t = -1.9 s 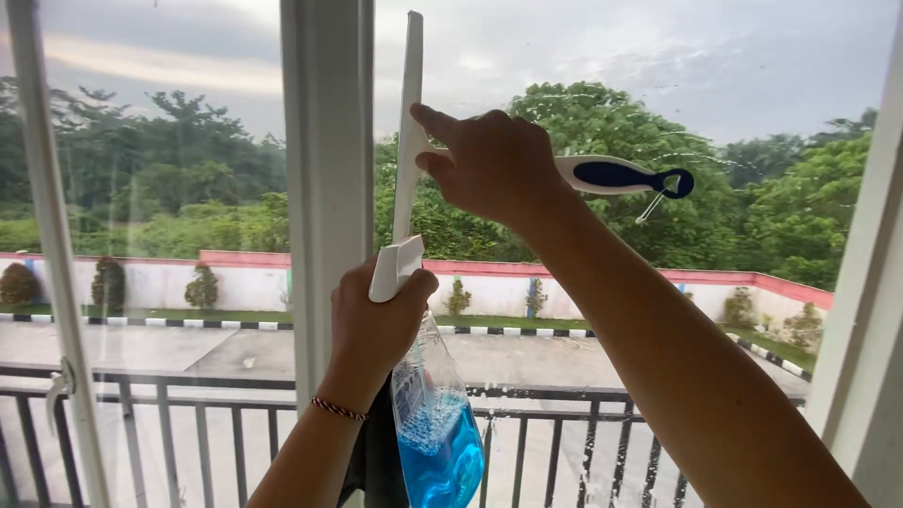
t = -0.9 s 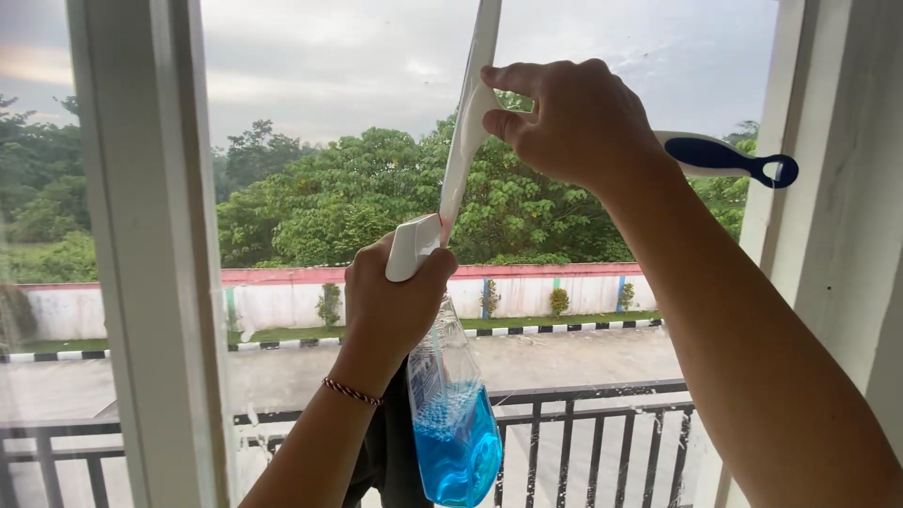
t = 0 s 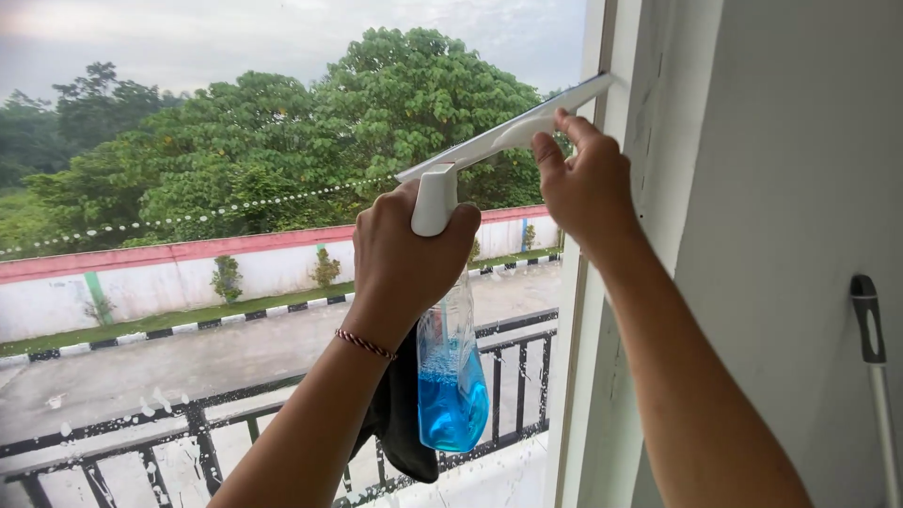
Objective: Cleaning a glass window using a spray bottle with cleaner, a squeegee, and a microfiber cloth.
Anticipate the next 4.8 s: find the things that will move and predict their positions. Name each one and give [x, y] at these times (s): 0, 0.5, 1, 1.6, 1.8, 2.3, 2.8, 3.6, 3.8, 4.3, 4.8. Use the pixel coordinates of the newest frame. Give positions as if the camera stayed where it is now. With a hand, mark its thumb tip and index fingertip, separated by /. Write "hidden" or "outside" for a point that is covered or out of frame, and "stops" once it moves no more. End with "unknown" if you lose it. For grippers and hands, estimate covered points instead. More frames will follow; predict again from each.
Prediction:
white and blue squeegee: [525, 133] [526, 273] [375, 264] [287, 287] [345, 275] [502, 256] [583, 301] [598, 326] [589, 296] [560, 411] [393, 451]
spray bottle of blue cleaner: [447, 319] [443, 413] [374, 435] [332, 452] [382, 439] [516, 431] [547, 451] [554, 505] [543, 507] outside outside
dark microfiber cloth: [399, 413] [402, 483] outside outside outside outside outside outside outside outside outside
left hand: [474, 215]/[452, 221] [461, 321]/[445, 313] [369, 353]/[353, 342] [324, 376]/[297, 346] [384, 371]/[362, 338] [523, 365]/[504, 331] [567, 387]/[549, 355] [572, 464]/[556, 414] [562, 466]/[540, 419] [521, 495]/[500, 453] outside/[385, 499]
right hand: [537, 138]/[553, 116] [534, 279]/[550, 264] [387, 282]/[369, 218] [295, 301]/[268, 247] [362, 293]/[345, 249] [524, 262]/[518, 214] [596, 317]/[606, 284] [611, 331]/[636, 295] [604, 305]/[621, 273] [570, 423]/[587, 399] [398, 472]/[397, 413]

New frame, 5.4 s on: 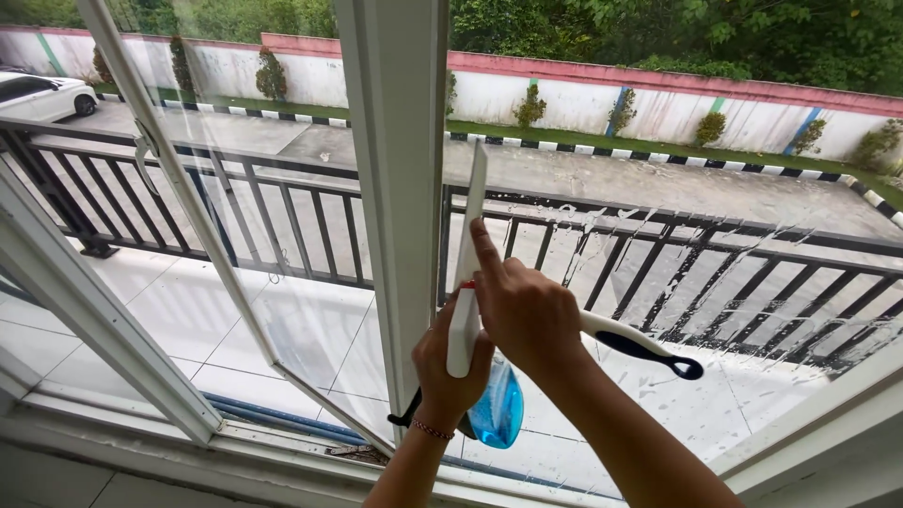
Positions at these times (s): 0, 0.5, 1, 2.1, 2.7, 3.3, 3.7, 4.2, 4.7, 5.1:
white and blue squeegee: [473, 254] [501, 258] [638, 290] [632, 436] [514, 383] [455, 356] [547, 375] [611, 393] [612, 404] [627, 392]
spray bottle of blue cleaner: [484, 370] [508, 376] [629, 418] [583, 499] [515, 490] [470, 462] [548, 483] [581, 491] [548, 502] [556, 494]
dark microfiber cloth: [406, 413] [420, 404] [541, 428] [510, 486] outside [410, 481] [477, 485] [509, 478] [480, 476] [488, 473]
left hand: [491, 329]/[471, 291] [519, 341]/[495, 295] [645, 380]/[629, 335] [607, 478]/[607, 437] [525, 457]/[508, 414] [480, 420]/[453, 377] [567, 448]/[547, 410] [607, 467]/[597, 430] [572, 480]/[568, 447] [576, 473]/[569, 436]
right hand: [479, 274]/[474, 221] [509, 275]/[512, 224] [645, 313]/[666, 253] [632, 453]/[670, 442] [521, 408]/[534, 357] [466, 369]/[461, 329] [554, 394]/[561, 352] [615, 416]/[642, 374] [607, 423]/[658, 395] [619, 409]/[672, 382]

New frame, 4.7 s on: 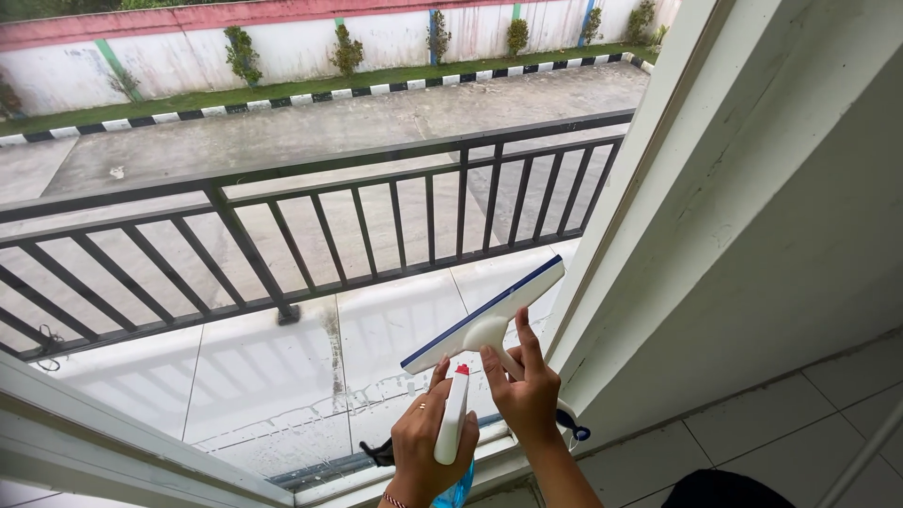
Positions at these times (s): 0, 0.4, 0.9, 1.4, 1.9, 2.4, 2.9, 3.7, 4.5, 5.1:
white and blue squeegee: [487, 332] [495, 318] [503, 330] [496, 317] [496, 337] [470, 339] [468, 326] [517, 364] [348, 359] [366, 337]
spray bottle of blue cleaner: [451, 446] [455, 436] [449, 451] [444, 453] [450, 411] [445, 424] [442, 434] [451, 463] [367, 491] [343, 493]
dark microfiber cloth: [380, 453] [386, 448] [378, 466] [368, 466] [375, 421] [366, 447] [364, 457] [380, 468] outside outside
left hand: [468, 416]/[458, 387] [469, 408]/[455, 378] [462, 419]/[448, 386] [455, 423]/[443, 388] [470, 378]/[462, 340] [462, 398]/[450, 357] [457, 405]/[444, 361] [461, 446]/[448, 404] [366, 464]/[350, 422] [344, 460]/[325, 420]
right hand: [487, 351]/[523, 309] [492, 336]/[530, 295] [500, 349]/[537, 311] [494, 334]/[533, 294] [494, 357]/[529, 317] [465, 357]/[489, 321] [472, 338]/[485, 303] [514, 377]/[548, 352] [363, 368]/[353, 331] [382, 347]/[374, 308]

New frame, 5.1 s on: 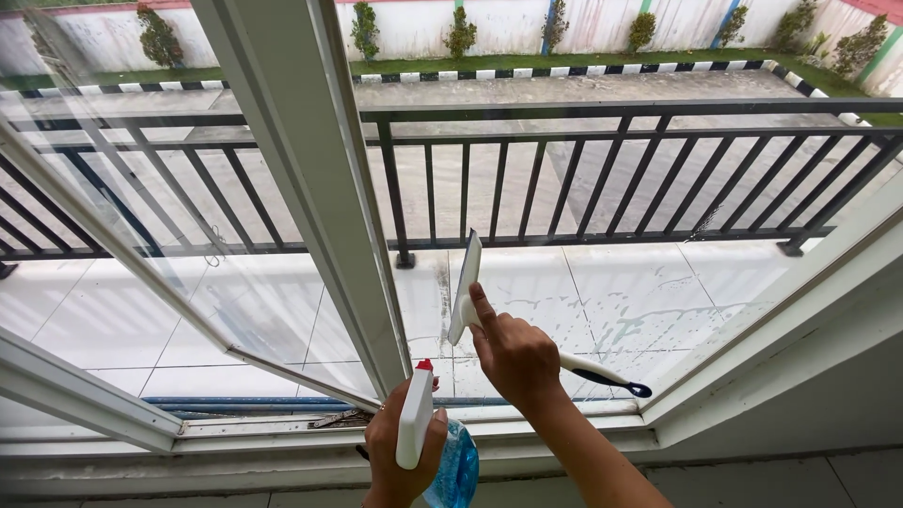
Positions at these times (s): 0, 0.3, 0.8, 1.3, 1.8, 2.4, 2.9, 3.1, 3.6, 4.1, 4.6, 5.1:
white and blue squeegee: [467, 308] [443, 306] [454, 319] [456, 314] [394, 300] [529, 298] [476, 314] [522, 306] [631, 307] [641, 346] [676, 328] [468, 292]
spray bottle of blue cleaner: [436, 447] [445, 447] [439, 448] [413, 413] [413, 435] [505, 400] [491, 415] [534, 410] [605, 403] [600, 431] [634, 416] [486, 420]
dark microfiber cloth: [363, 453] [372, 464] [356, 453] [337, 439] [332, 488] [439, 400] [405, 446] [456, 424] [522, 403] [533, 418] [569, 410] [409, 488]
left hand: [439, 417]/[425, 377] [446, 417]/[434, 377] [440, 423]/[426, 381] [416, 386]/[399, 347] [413, 412]/[401, 368] [521, 370]/[511, 329] [500, 388]/[487, 348] [543, 382]/[530, 337] [634, 385]/[629, 342] [637, 414]/[635, 368] [672, 399]/[671, 365] [489, 383]/[468, 359]
right hand: [478, 321]/[481, 280] [454, 319]/[453, 283] [462, 331]/[462, 298] [467, 330]/[469, 292] [406, 310]/[396, 274] [538, 313]/[548, 274] [480, 328]/[483, 291] [526, 321]/[538, 281] [620, 335]/[670, 292] [640, 367]/[675, 342] [675, 346]/[708, 326] [466, 310]/[457, 260]

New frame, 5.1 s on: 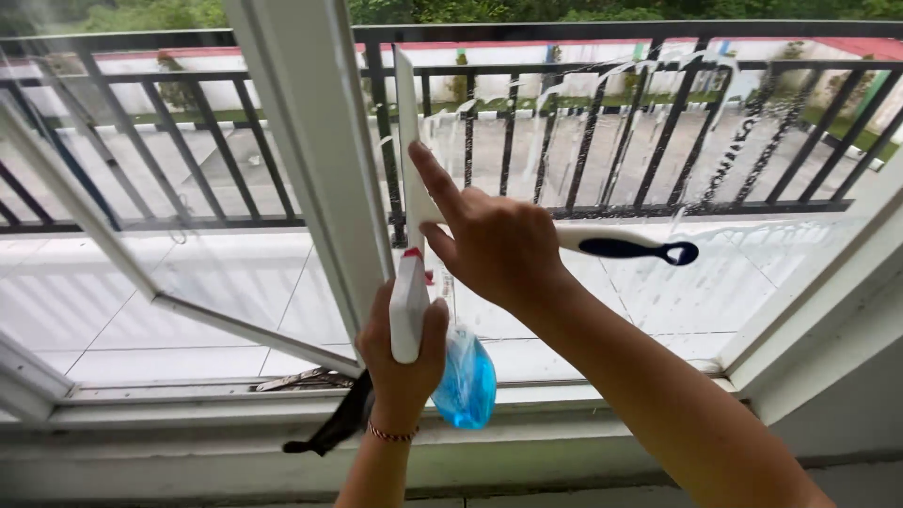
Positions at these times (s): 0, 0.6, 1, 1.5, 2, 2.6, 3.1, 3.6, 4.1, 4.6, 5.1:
white and blue squeegee: [425, 198] [503, 171] [609, 166] [735, 198] [668, 317] [593, 350] [409, 337] [443, 329] [499, 333] [615, 349] [681, 384]
spray bottle of blue cleaner: [442, 347] [480, 306] [582, 302] [657, 317] [610, 389] [568, 439] [438, 430] [472, 432] [508, 426] [609, 449] [644, 471]
dark microfiber cloth: [340, 421] [449, 386] [499, 349] [556, 349] [531, 401] [503, 426] [358, 477] [462, 489] [435, 464] [531, 470] [561, 481]
left hand: [445, 302]/[423, 277] [488, 249]/[475, 225] [610, 240]/[590, 204] [708, 265]/[688, 222] [657, 353]/[640, 313] [583, 406]/[571, 361] [430, 403]/[414, 370] [462, 402]/[442, 365] [514, 390]/[494, 356] [618, 417]/[607, 372] [672, 443]/[658, 390]
right hand: [426, 228]/[410, 149] [501, 202]/[504, 119] [598, 200]/[623, 117] [707, 228]/[773, 151] [654, 329]/[709, 303] [580, 371]/[638, 331] [418, 352]/[413, 308] [442, 348]/[449, 302] [498, 351]/[499, 307] [609, 368]/[643, 320] [671, 403]/[732, 368]

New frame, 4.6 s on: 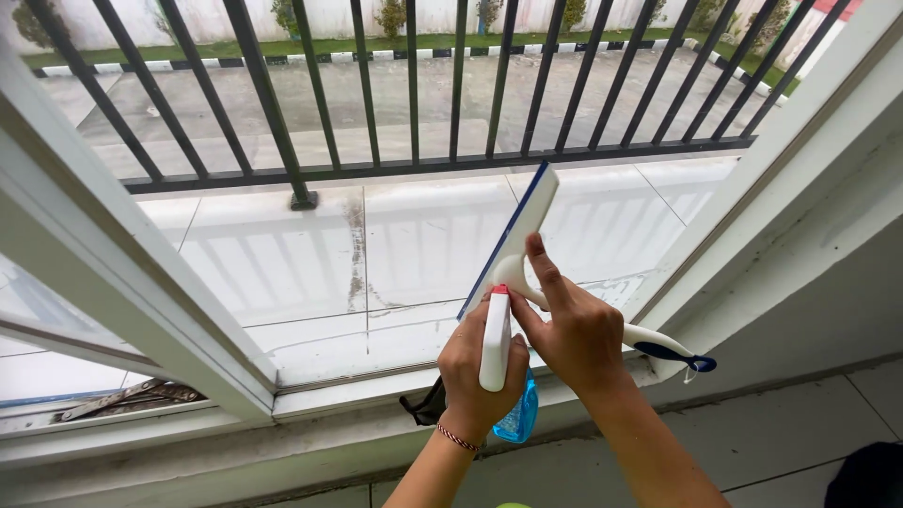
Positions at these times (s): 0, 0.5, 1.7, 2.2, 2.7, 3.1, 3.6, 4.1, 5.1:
white and blue squeegee: [514, 270] [586, 301] [385, 350] [322, 354] [320, 360] [358, 358] [481, 336] [561, 343] [564, 348]
spray bottle of blue cleaner: [506, 371] [546, 389] [408, 452] [371, 449] [372, 461] [369, 461] [468, 426] [525, 416] [527, 423]
dark microfiber cloth: [426, 404] [465, 410] hidden hidden hidden [389, 442] [404, 437] [463, 415] [472, 412]
left hand: [516, 339]/[503, 293] [573, 359]/[560, 308] [403, 427]/[382, 388] [357, 406]/[339, 383] [365, 426]/[337, 391] [372, 431]/[352, 391] [479, 394]/[468, 351] [545, 383]/[533, 339] [545, 395]/[540, 356]
right hand: [512, 291]/[538, 234] [576, 321]/[633, 280] [395, 373]/[401, 363] [336, 362]/[343, 360] [335, 367]/[343, 367] [372, 369]/[381, 367] [486, 361]/[493, 356] [546, 358]/[608, 327] [555, 351]/[600, 338]

